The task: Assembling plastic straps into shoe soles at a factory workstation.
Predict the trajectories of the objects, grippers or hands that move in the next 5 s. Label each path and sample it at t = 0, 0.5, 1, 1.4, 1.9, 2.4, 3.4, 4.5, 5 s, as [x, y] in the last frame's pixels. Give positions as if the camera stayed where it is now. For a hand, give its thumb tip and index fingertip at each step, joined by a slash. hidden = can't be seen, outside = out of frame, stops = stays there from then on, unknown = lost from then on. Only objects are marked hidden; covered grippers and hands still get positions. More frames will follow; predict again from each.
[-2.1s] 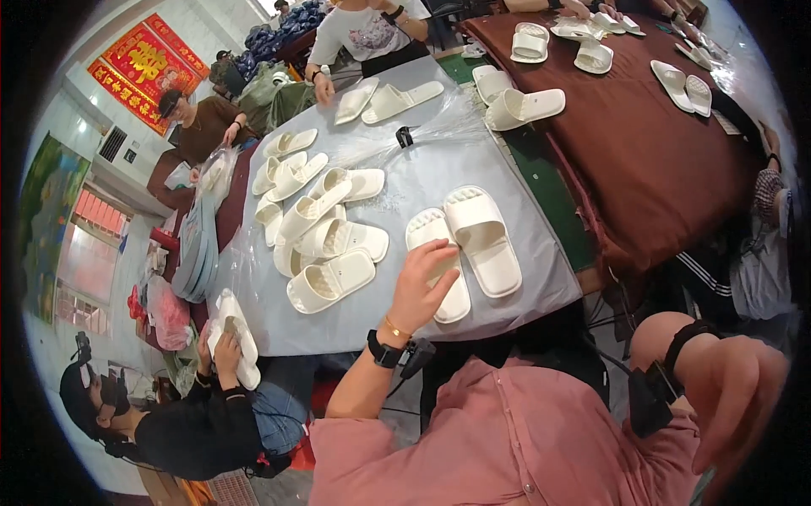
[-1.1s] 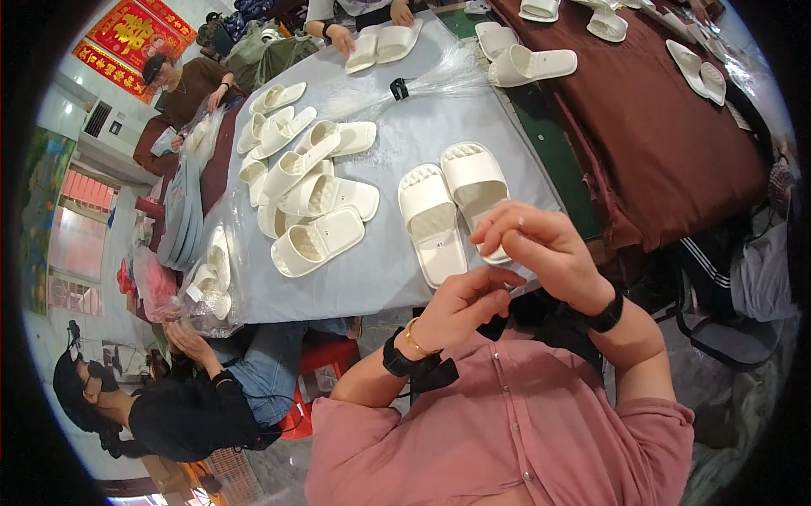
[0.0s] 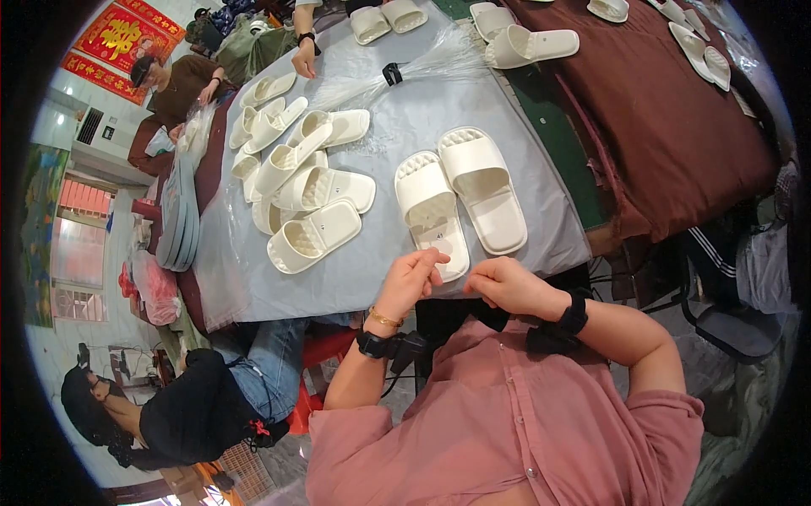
white slide slipper: [431, 215] [431, 215] [426, 220] [428, 218] [433, 217] [440, 238] stops
white slide slipper: [483, 190] [483, 190] [483, 190] [483, 190] [483, 190] [483, 190] [490, 202] hidden [489, 232]
thin clear plastic tie: [454, 276] [422, 221] [415, 182] [419, 174] [424, 172] [466, 163] [470, 164] hidden hidden
left hand: [432, 250]/[447, 263] [388, 211]/[396, 215] [395, 167]/[388, 179] [409, 157]/[403, 159] [414, 166]/[408, 166] [433, 134]/[430, 135] [468, 151]/[466, 155] [427, 163]/[434, 163] [369, 149]/[367, 140]
right hand: [471, 281]/[469, 295] [455, 227]/[459, 233] [450, 214]/[451, 214] [450, 214]/[451, 213] [455, 215]/[455, 212] [529, 199]/[525, 198] [487, 224]/[484, 219] [578, 192]/[569, 177] [506, 145]/[506, 130]

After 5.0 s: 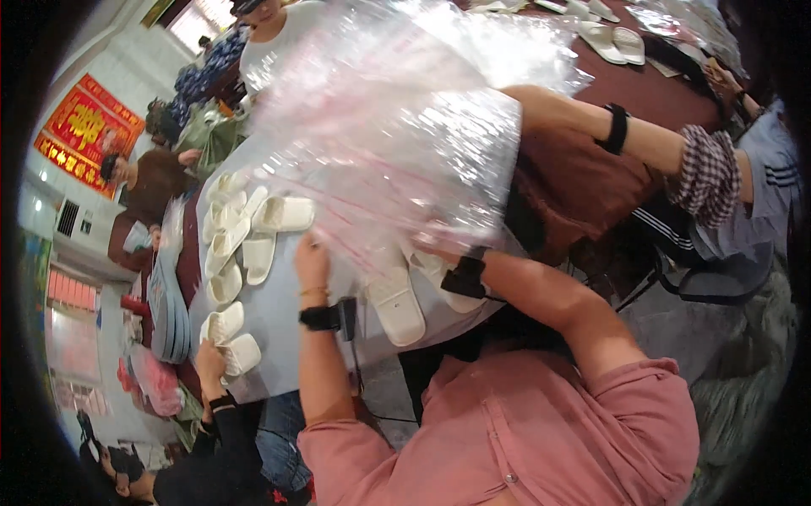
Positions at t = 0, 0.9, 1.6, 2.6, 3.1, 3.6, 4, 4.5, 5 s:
bundle of clear plastic bags: [399, 133] [420, 187] [395, 174] [396, 186] [389, 190] [204, 221] [141, 335] [210, 348] [210, 348]
left hand: [333, 227]/[330, 220] [508, 231]/[480, 186] [411, 196]/[406, 198] [457, 242]/[427, 225] [428, 219]/[426, 219] [166, 234]/[160, 229] [163, 344]/[162, 345] [234, 314]/[217, 304] [356, 280]/[349, 271]
right hand: [446, 199]/[445, 185] [435, 237]/[429, 238] [405, 230]/[399, 225] [408, 234]/[406, 227] [417, 224]/[417, 215] [422, 221]/[416, 218] [427, 223]/[422, 221] [434, 215]/[430, 214] [419, 223]/[415, 222]

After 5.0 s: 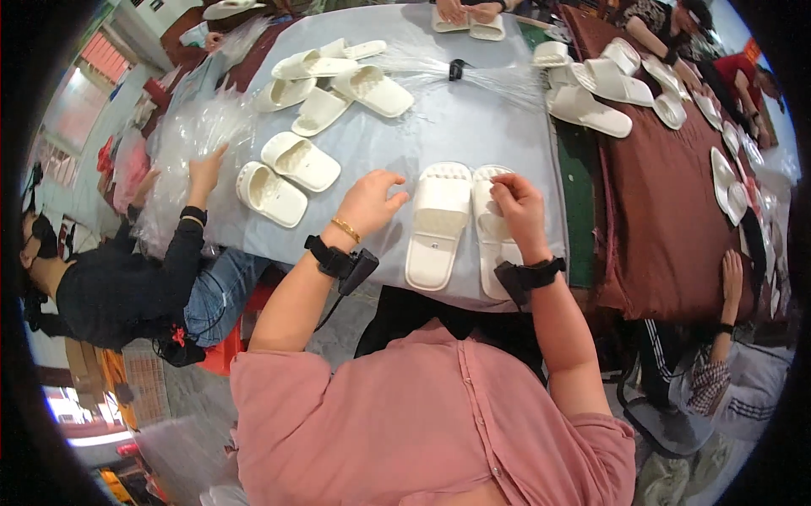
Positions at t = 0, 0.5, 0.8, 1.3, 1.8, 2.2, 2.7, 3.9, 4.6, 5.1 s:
thin clear plastic tie: [488, 185] [478, 176] [486, 176] [477, 188] [483, 189] [468, 213] [475, 201] [498, 199] [483, 183] [479, 184]
left hand: [402, 194]/[399, 181] [463, 170]/[455, 160] [474, 182]/[476, 174] [445, 197]/[450, 190] [451, 240]/[448, 237] [434, 243]/[431, 241] [446, 221]/[443, 219] [546, 257]/[543, 249] [475, 183]/[476, 183] [473, 185]/[475, 185]

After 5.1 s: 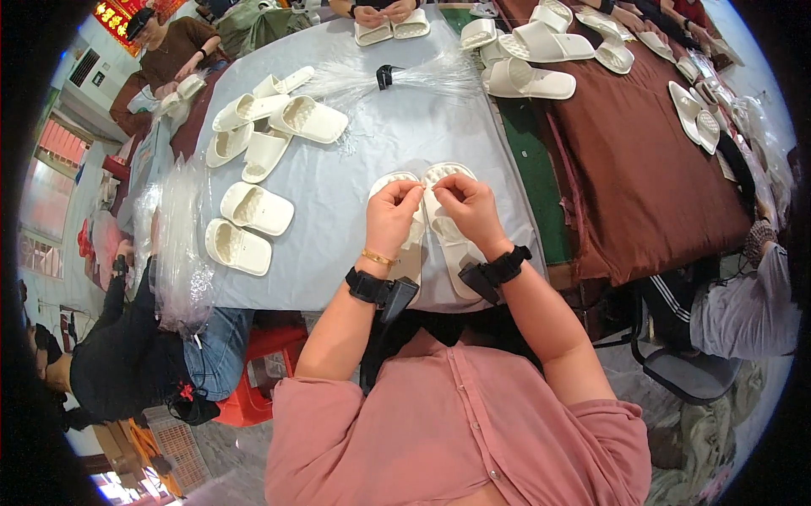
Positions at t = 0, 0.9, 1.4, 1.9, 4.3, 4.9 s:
white slide slipper: hidden hidden hidden hidden [655, 149] [644, 132]
left hand: [420, 189]/[423, 188] [416, 189]/[425, 194] [423, 191]/[428, 197] [427, 197]/[425, 200] [399, 252]/[388, 232] [400, 254]/[389, 233]
right hand: [439, 191]/[437, 190] [438, 191]/[436, 190] [439, 193]/[437, 192] [439, 195]/[437, 194] [580, 119]/[586, 114] [597, 131]/[601, 118]

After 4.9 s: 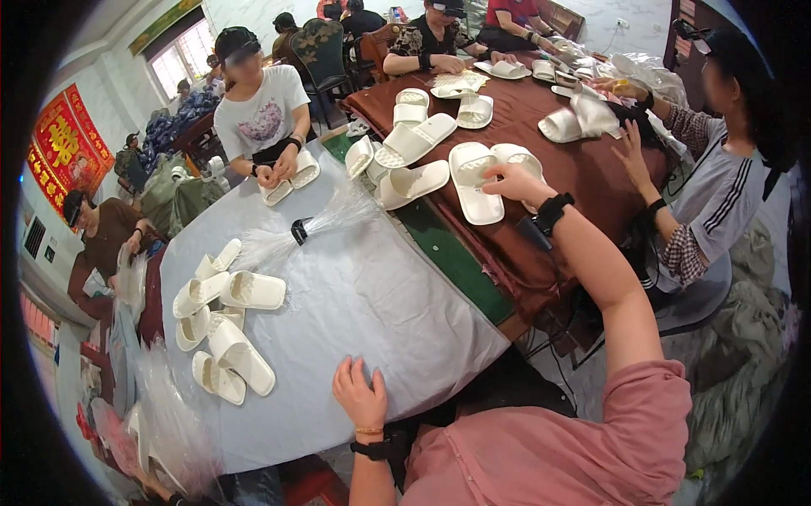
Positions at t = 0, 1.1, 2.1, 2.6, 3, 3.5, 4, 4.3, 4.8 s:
white slide slipper: [475, 183] [418, 355] stops
white slide slipper: [521, 170] [440, 307] stops
white slide slipper: hidden [504, 169] [466, 188] [367, 310] [387, 352] [372, 347] stops
white slide slipper: hidden [556, 202] [465, 234] [334, 375] stops
white slide slipper: hidden [549, 180] [549, 180] [549, 180] [549, 180] [543, 178] [526, 199] [484, 299] [390, 383]
white slide slipper: hidden hidden [520, 141] [520, 141] [520, 141] [520, 141] [442, 200] [461, 366] [418, 431]
left hand: [376, 374]/[359, 361] [376, 374]/[360, 361] [377, 372]/[359, 359] [359, 391]/[328, 369] [318, 365]/[298, 358] [331, 383]/[312, 371] [339, 382]/[309, 367] [435, 374]/[385, 327] [367, 391]/[374, 364]
right hand: [486, 192]/[486, 177] [515, 208]/[509, 182] [458, 201]/[457, 197] [345, 348]/[328, 333] [407, 322]/[397, 318] [553, 164]/[560, 155] [530, 166]/[518, 154] [471, 248]/[451, 234] [385, 339]/[359, 316]

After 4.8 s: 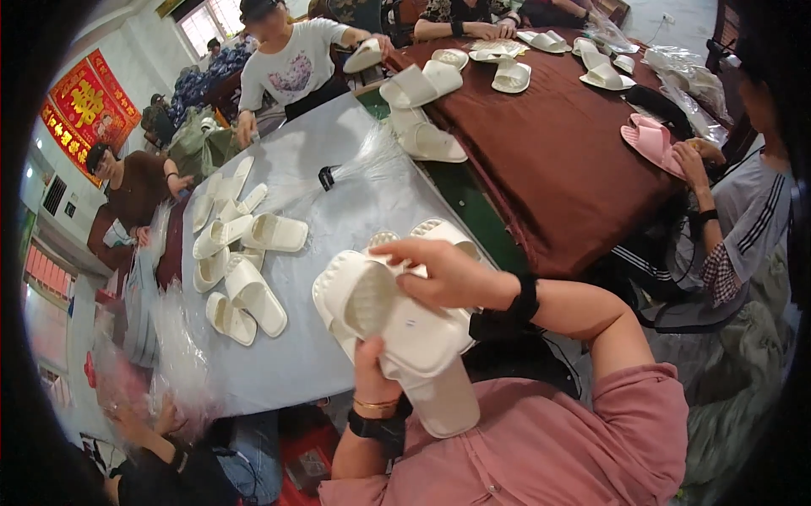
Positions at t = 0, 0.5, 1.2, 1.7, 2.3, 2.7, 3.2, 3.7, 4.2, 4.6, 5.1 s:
white slide slipper: [429, 302] [429, 302] [429, 302] [429, 302] [429, 302] [429, 302] [429, 302] [429, 302] [429, 302] [429, 302] [390, 302]
white slide slipper: [446, 242] [446, 242] [443, 255] [447, 253] [451, 248] [450, 248] [448, 248] [449, 248] [446, 251] [443, 253] [425, 261]
white slide slipper: [384, 240] [384, 240] [380, 290] [375, 275] [388, 267] [394, 272] [336, 272] [221, 300] [222, 292] stops
white slide slipper: [345, 315] [345, 315] [334, 295] [330, 284] [341, 273] [335, 273] [321, 282] [199, 307] [198, 315] stops
white slide slipper: [399, 316] [239, 320] [252, 326] stops
white slide slipper: [421, 376] [196, 319] [215, 341] stops
thin clear plastic tie: hidden hidden hidden hidden hidden hidden hidden hidden [318, 246] [330, 272] [421, 344]
left hand: [376, 335]/[386, 310] [200, 330]/[214, 320] [364, 293]/[341, 294] [351, 280]/[344, 267] [370, 266]/[361, 256] [361, 269]/[350, 251] [321, 271]/[315, 263] [235, 282]/[228, 266] [321, 254]/[313, 254] [327, 283]/[327, 289] [418, 371]/[412, 373]
right hand: [400, 281]/[377, 255] [461, 254]/[457, 250] [438, 285]/[456, 278] [442, 281]/[454, 275] [438, 282]/[452, 274] [441, 282]/[455, 274] [438, 284]/[453, 277] [439, 282]/[454, 276] [439, 280]/[452, 274] [435, 277]/[449, 277] [419, 295]/[421, 286]

